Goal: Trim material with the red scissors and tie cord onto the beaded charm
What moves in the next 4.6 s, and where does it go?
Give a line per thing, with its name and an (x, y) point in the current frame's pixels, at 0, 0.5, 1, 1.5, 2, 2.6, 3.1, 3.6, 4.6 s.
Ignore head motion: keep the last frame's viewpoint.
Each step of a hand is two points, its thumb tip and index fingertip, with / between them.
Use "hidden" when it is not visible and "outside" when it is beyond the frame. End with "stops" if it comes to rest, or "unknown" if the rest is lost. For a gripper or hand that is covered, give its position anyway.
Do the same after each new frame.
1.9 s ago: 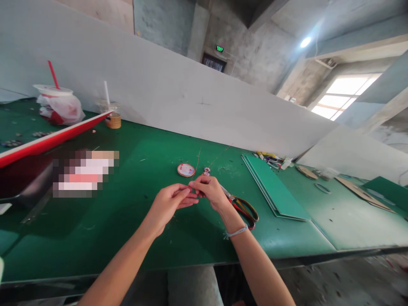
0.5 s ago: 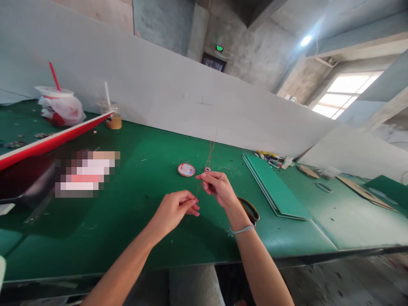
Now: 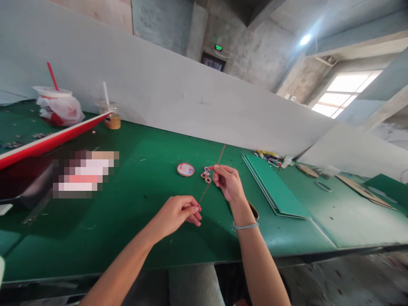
thin reddish-brown cord strands: (212, 174) (216, 180) (219, 184) (203, 170) stops
left hand: (201, 208)/(199, 214) (201, 210)/(199, 217) (203, 217)/(201, 225) (200, 200)/(199, 204) (201, 199)/(200, 203) (200, 199)/(200, 201) (197, 198)/(199, 200) (197, 197)/(200, 200) (200, 197)/(200, 201)
right hand: (213, 166)/(209, 169) (225, 161)/(220, 164) (231, 160)/(226, 162) (201, 175)/(195, 181) (200, 174)/(195, 182) (201, 173)/(194, 180) (199, 175)/(196, 183) (201, 172)/(197, 182) (197, 177)/(197, 188)

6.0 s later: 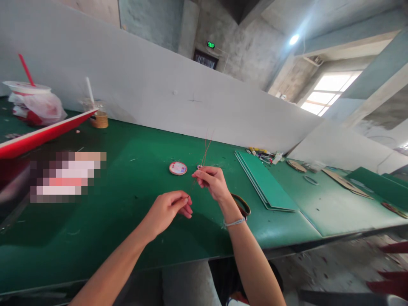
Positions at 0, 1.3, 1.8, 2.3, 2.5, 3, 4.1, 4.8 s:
thin reddish-brown cord strands: (201, 167) (211, 176) (208, 172) (207, 172) (207, 172) (207, 173) (192, 172) (194, 171)
right hand: (195, 172)/(194, 177) (218, 159)/(218, 166) (212, 160)/(212, 167) (209, 161)/(209, 169) (208, 161)/(208, 169) (208, 161)/(207, 169) (186, 185)/(189, 189) (189, 178)/(192, 181)

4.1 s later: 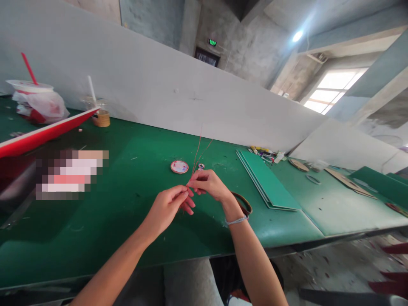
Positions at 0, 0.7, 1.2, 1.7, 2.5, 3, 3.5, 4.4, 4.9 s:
thin reddish-brown cord strands: (193, 171) (196, 170) (196, 168) (199, 169) (204, 173) (207, 174) (210, 179) (192, 168) (195, 170)
left hand: (191, 191)/(192, 197) (191, 193)/(192, 201) (191, 192)/(192, 200) (191, 194)/(192, 204) (195, 200)/(194, 212) (197, 205)/(195, 217) (197, 212)/(195, 225) (192, 193)/(194, 198) (195, 199)/(196, 206)
right hand: (187, 183)/(190, 187) (190, 176)/(194, 179) (188, 181)/(191, 185) (191, 179)/(196, 183) (201, 172)/(207, 178) (207, 170)/(214, 177) (213, 167)/(219, 173) (192, 174)/(191, 178) (190, 177)/(195, 182)

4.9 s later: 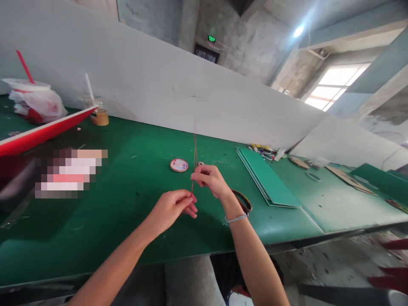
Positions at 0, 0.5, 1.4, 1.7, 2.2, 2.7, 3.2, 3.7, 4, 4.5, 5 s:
thin reddish-brown cord strands: (194, 168) (197, 167) (213, 178) (216, 181) (210, 176) (207, 176) (190, 170) (198, 171) (200, 170) (198, 169) (203, 173)
left hand: (195, 198)/(196, 204) (194, 199)/(193, 208) (198, 214)/(197, 226) (200, 217)/(198, 229) (202, 203)/(206, 210) (199, 200)/(198, 214) (190, 187)/(192, 198) (194, 194)/(194, 208) (195, 195)/(196, 208) (194, 194)/(195, 208) (199, 201)/(196, 216)
right hand: (190, 175)/(195, 180) (195, 169)/(199, 175) (220, 157)/(223, 164) (225, 155)/(228, 164) (215, 157)/(218, 166) (211, 158)/(214, 166) (189, 178)/(182, 182) (195, 168)/(200, 179) (197, 173)/(192, 177) (195, 170)/(197, 180) (203, 162)/(201, 171)

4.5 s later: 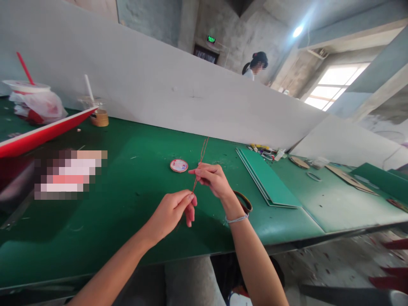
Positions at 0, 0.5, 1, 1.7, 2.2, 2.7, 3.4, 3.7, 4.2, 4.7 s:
thin reddish-brown cord strands: (198, 169) (203, 173) (207, 184) (190, 177) (180, 180) (185, 180) (190, 185) (187, 181) (190, 189) (190, 188)
left hand: (194, 194)/(195, 208) (199, 201)/(196, 216) (200, 203)/(199, 217) (188, 184)/(190, 191) (182, 181)/(184, 186) (188, 183)/(187, 184) (195, 194)/(197, 197) (193, 190)/(196, 194) (195, 193)/(198, 200) (195, 193)/(198, 201)
right hand: (195, 171)/(197, 180) (202, 163)/(201, 171) (219, 153)/(212, 154) (189, 178)/(188, 182) (216, 160)/(218, 168) (186, 177)/(188, 183) (186, 177)/(184, 181) (184, 181)/(183, 184) (188, 178)/(197, 187) (188, 178)/(198, 188)

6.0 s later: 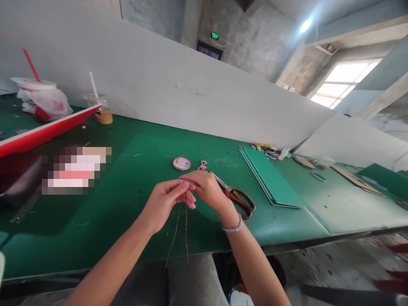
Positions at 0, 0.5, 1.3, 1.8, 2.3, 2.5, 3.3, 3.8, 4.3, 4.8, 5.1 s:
thin reddish-brown cord strands: (182, 218) (179, 210) (171, 210) (167, 207) (176, 204) (175, 203) (179, 196) (175, 203) (169, 202) (166, 212) (168, 208)
left hand: (191, 182)/(194, 189) (186, 178)/(190, 183) (182, 176)/(185, 178) (178, 173)/(185, 175) (183, 178)/(185, 180) (181, 176)/(184, 176) (182, 178)/(186, 180) (185, 179)/(188, 183) (182, 175)/(186, 177) (176, 171)/(179, 175) (184, 175)/(185, 186)
right hand: (185, 182)/(177, 182) (185, 182)/(186, 195) (169, 187)/(174, 198) (175, 198)/(175, 203) (180, 183)/(177, 189) (186, 180)/(183, 187) (186, 181)/(180, 190) (188, 184)/(188, 197) (185, 183)/(183, 195) (176, 193)/(171, 203) (179, 188)/(179, 197)

